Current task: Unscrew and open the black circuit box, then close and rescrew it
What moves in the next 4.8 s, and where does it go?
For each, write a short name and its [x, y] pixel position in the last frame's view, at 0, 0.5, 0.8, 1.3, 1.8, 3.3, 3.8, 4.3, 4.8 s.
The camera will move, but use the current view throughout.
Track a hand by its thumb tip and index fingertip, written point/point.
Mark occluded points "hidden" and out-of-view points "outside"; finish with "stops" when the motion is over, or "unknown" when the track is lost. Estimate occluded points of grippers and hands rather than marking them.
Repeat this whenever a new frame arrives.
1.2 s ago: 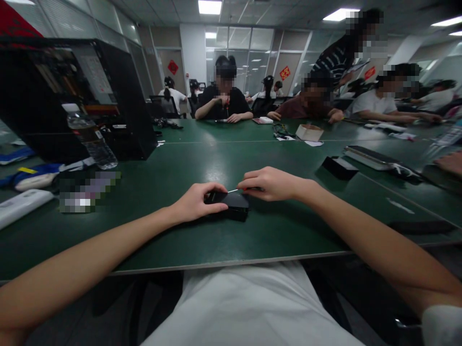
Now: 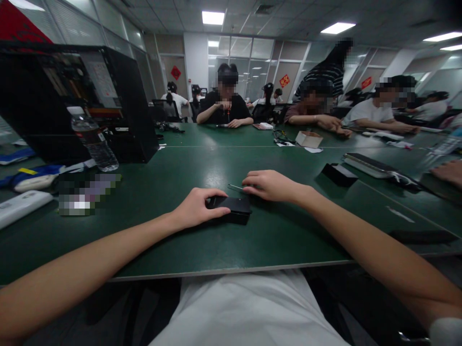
orange and black screwdriver: [243, 189] [251, 193] stops
flat black box lid: [231, 204] [231, 203] [230, 203] [228, 193] [228, 191] [228, 193] [227, 192] [226, 192] [225, 195]
left hand: [230, 211]/[228, 200] [230, 212]/[228, 200] [228, 212]/[227, 201] [223, 193]/[224, 198] [221, 190]/[220, 198] [220, 187]/[213, 201] [219, 186]/[209, 202] [220, 185]/[219, 195] [215, 190]/[216, 191]
right hand: [244, 191]/[243, 190] [236, 215]/[233, 201] [236, 215]/[233, 200] [234, 197]/[241, 202] [238, 191]/[238, 193] [237, 194]/[234, 194] [235, 194]/[232, 193] [235, 191]/[230, 190] [236, 189]/[234, 188]

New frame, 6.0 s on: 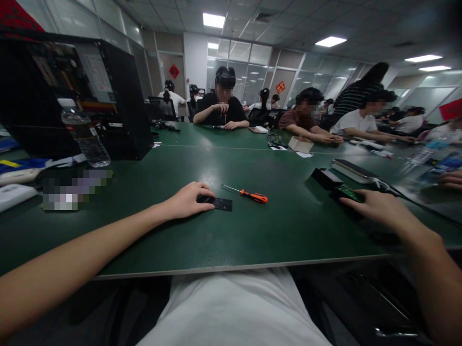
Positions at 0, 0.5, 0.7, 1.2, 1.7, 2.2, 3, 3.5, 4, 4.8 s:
flat black box lid: [217, 204] [221, 207] [233, 202] [360, 192] [353, 195] [352, 196] [349, 195] [349, 196] [363, 204] [363, 204]
small black box: [327, 179] [327, 179] [327, 179] [327, 179] [327, 179] [327, 179] [327, 179] [327, 179] [279, 180] [206, 182]
left hand: [214, 208]/[216, 200] [220, 213]/[225, 212] [221, 212]/[226, 201] [221, 212]/[228, 206] [221, 212]/[227, 211] [222, 212]/[226, 212] [222, 214]/[226, 215] [223, 217]/[227, 219] [223, 218]/[226, 221] [208, 188]/[208, 173]

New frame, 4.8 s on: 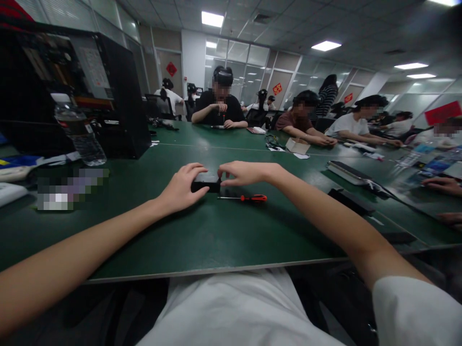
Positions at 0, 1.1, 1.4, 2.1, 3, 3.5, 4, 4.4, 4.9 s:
orange and black screwdriver: [243, 198] [237, 166] [235, 169] [233, 169] [234, 170] [231, 173] [226, 179] [221, 178] [217, 178]
small black box: [206, 183] [219, 205] stops
left hand: [208, 188]/[208, 173] [222, 207]/[225, 197] [222, 207]/[225, 197] [221, 207]/[225, 197] [222, 209]/[225, 197] [221, 211]/[223, 196] [221, 211]/[224, 197] [220, 199]/[225, 198] [218, 195]/[222, 197]
right hand: [222, 188]/[219, 180] [239, 162]/[237, 157] [237, 166]/[237, 161] [236, 164]/[233, 159] [236, 165]/[230, 169] [233, 171]/[224, 173] [229, 178]/[220, 182] [223, 176]/[209, 169] [222, 164]/[214, 171]

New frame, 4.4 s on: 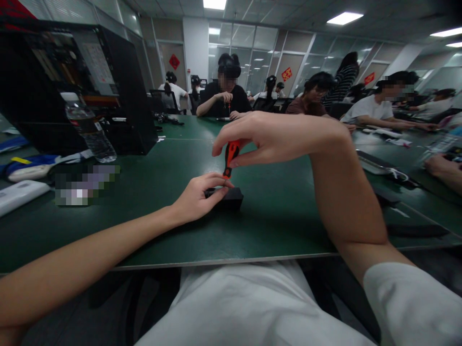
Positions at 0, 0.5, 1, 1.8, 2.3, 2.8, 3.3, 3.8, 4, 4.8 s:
right hand: [230, 166]/[216, 160] [229, 153]/[220, 162] [237, 155]/[222, 161] [231, 154]/[219, 152] [225, 153]/[219, 155] [217, 161]/[217, 160] [219, 154]/[220, 153] [223, 160]/[222, 164] [228, 164]/[220, 166] [222, 159]/[219, 167]

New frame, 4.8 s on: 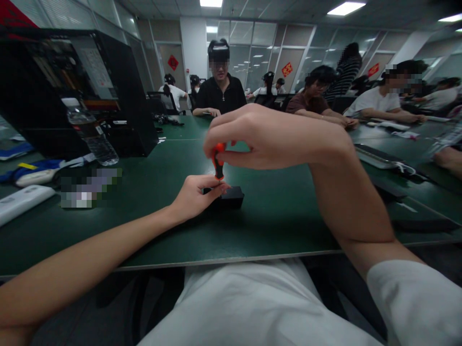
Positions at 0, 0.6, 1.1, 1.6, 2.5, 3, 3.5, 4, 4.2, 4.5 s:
orange and black screwdriver: [219, 170] [222, 171] [266, 169] [270, 168] [259, 181] [258, 183] [261, 180] [265, 179] [264, 180] [253, 194]
left hand: [227, 186]/[228, 191] [230, 193]/[230, 183] [232, 200]/[231, 189] [232, 199]/[232, 189] [234, 203]/[228, 191] [234, 202]/[229, 191] [235, 202]/[229, 191] [235, 203]/[230, 191] [235, 203]/[230, 191] [236, 209]/[231, 192]
right hand: [219, 159]/[217, 167] [212, 168]/[216, 166] [265, 158]/[272, 160] [271, 154]/[276, 160] [255, 170]/[267, 181] [253, 181]/[262, 183] [260, 186]/[267, 180] [262, 181]/[270, 180] [262, 181]/[271, 179] [253, 196]/[263, 190]

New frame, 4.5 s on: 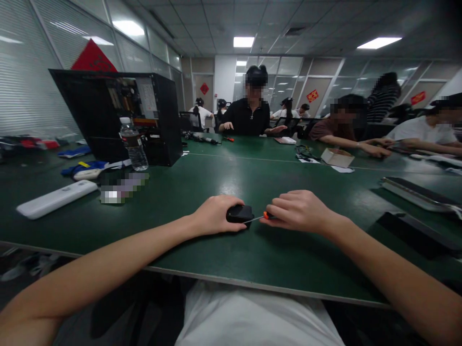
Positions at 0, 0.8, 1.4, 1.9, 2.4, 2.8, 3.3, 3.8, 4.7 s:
orange and black screwdriver: [266, 215] [279, 200] [273, 197] [271, 200] [270, 194] [281, 204] [279, 205] [278, 205] [273, 200]
right hand: [266, 217]/[277, 212] [275, 203]/[284, 202] [273, 200]/[272, 199] [271, 205]/[272, 203] [272, 199]/[268, 196] [273, 208]/[290, 203] [273, 206]/[290, 204] [269, 207]/[291, 201] [263, 207]/[281, 199]

